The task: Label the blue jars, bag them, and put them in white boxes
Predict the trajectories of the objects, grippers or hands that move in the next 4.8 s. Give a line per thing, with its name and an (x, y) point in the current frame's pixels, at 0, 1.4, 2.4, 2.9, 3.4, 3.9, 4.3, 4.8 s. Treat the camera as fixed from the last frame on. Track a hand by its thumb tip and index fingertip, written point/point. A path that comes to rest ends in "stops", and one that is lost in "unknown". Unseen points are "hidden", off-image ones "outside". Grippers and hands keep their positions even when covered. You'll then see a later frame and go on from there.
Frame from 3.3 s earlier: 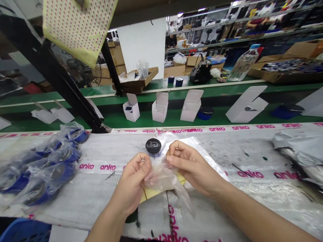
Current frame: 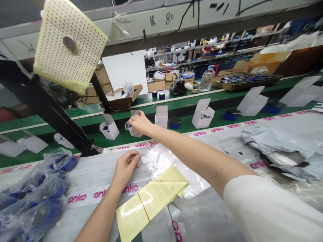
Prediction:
blue jar with black lid: (130, 126) (122, 131) (121, 128) stops
blue jar with black lid: (175, 123) (175, 123) (175, 123) (175, 123) (156, 144) (149, 157) (145, 160) (146, 162)
clear plastic bag: (129, 126) (121, 130) (120, 128) stops
yellow label sheets: (149, 200) (149, 200) (149, 200) (149, 200) (149, 200) (149, 200) (149, 200) (157, 201)
left hand: (140, 155)/(139, 155) (141, 158)/(142, 158) (142, 158)/(142, 158) (164, 182)/(163, 180) (149, 162)/(148, 155) (159, 172)/(146, 147) (152, 167)/(145, 150) (173, 194)/(175, 174)
right hand: (132, 128)/(131, 125) (130, 139)/(127, 133) (136, 124)/(125, 121) (167, 130)/(168, 117) (158, 150)/(151, 135) (149, 168)/(144, 150) (151, 168)/(154, 154) (175, 187)/(169, 186)

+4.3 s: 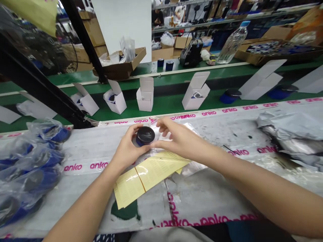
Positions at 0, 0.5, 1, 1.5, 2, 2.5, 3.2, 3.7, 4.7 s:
blue jar with black lid: (145, 137) (145, 139) (145, 139) (145, 139) (145, 140) (148, 143) (149, 144) (149, 144) (148, 137)
yellow label sheets: (146, 176) (154, 176) (153, 179) (153, 177) (145, 176) stops
left hand: (151, 145)/(145, 126) (173, 172)/(178, 153) (170, 167)/(167, 160) (171, 170)/(172, 160) (149, 150)/(146, 133) (153, 151)/(151, 135) (153, 151)/(152, 134) (148, 152)/(153, 132) (151, 131)/(150, 126)
right hand: (151, 146)/(156, 131) (175, 165)/(169, 164) (176, 166)/(170, 170) (172, 160)/(175, 165) (152, 142)/(150, 142) (154, 146)/(149, 149) (154, 148)/(149, 147) (152, 150)/(149, 146) (181, 132)/(181, 134)

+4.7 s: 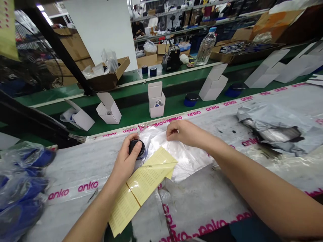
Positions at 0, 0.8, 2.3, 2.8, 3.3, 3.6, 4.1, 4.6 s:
blue jar with black lid: (137, 148) (135, 148) (135, 148) (135, 148) (126, 145) (118, 145) (109, 149) (70, 117)
clear plastic bag: (174, 145) (152, 163) (137, 178) (136, 151) (122, 147) (115, 149) (105, 152) (67, 117)
left hand: (138, 142)/(138, 136) (153, 162)/(144, 163) (134, 157)/(128, 166) (127, 149)/(127, 152) (127, 144)/(122, 136) (113, 138)/(117, 136) (80, 140)/(84, 137) (96, 139)/(95, 136)
right hand: (169, 137)/(169, 140) (152, 153)/(149, 158) (143, 155)/(149, 149) (147, 139)/(141, 139) (125, 139)/(128, 132) (119, 141)/(118, 138) (116, 153)/(107, 142) (76, 119)/(73, 112)

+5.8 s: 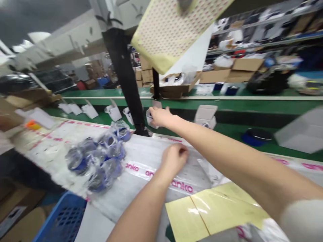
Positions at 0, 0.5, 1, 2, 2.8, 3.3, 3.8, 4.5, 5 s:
blue jar with black lid: (255, 137) (255, 137) (255, 137) (255, 137) (255, 137) (255, 137) (224, 128) (214, 164) (219, 165)
blue jar in clear bag: (114, 151) (112, 147) (153, 128) (189, 111) (181, 121) (178, 120) (174, 116) (168, 116) (168, 116)
small white box with open flap: (205, 118) (205, 118) (205, 118) (205, 118) (177, 124) (175, 116) (172, 116) (168, 115) (168, 115)
left hand: (186, 152)/(188, 151) (186, 149)/(185, 152) (188, 150)/(187, 148) (187, 152)/(186, 152) (191, 133)/(185, 120) (181, 132)/(181, 120) (180, 128)/(173, 112) (223, 180)/(214, 147) (228, 177)/(215, 147)
right hand: (150, 122)/(148, 115) (115, 150)/(109, 152) (159, 136)/(153, 123) (187, 122)/(185, 112) (183, 122)/(182, 120) (179, 131)/(175, 125) (221, 132)/(222, 122) (253, 176)/(241, 162) (251, 213)/(242, 193)

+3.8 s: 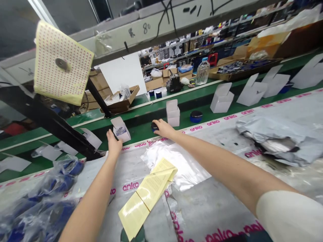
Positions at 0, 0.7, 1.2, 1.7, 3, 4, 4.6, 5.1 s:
blue jar with black lid: (155, 126) (149, 156) (153, 155) (152, 155) (151, 157) (154, 161) stops
yellow label sheets: (146, 197) (146, 197) (149, 191) (151, 192) (145, 192) stops
left hand: (126, 139)/(117, 128) (153, 166)/(146, 144) (157, 162)/(146, 144) (165, 182)/(166, 167) (156, 166)/(149, 149) (159, 166)/(154, 151) stops
right hand: (152, 130)/(151, 123) (163, 154)/(157, 148) (168, 179)/(163, 169) (166, 175)/(163, 180) (162, 154)/(160, 152) (160, 161)/(156, 164) stops

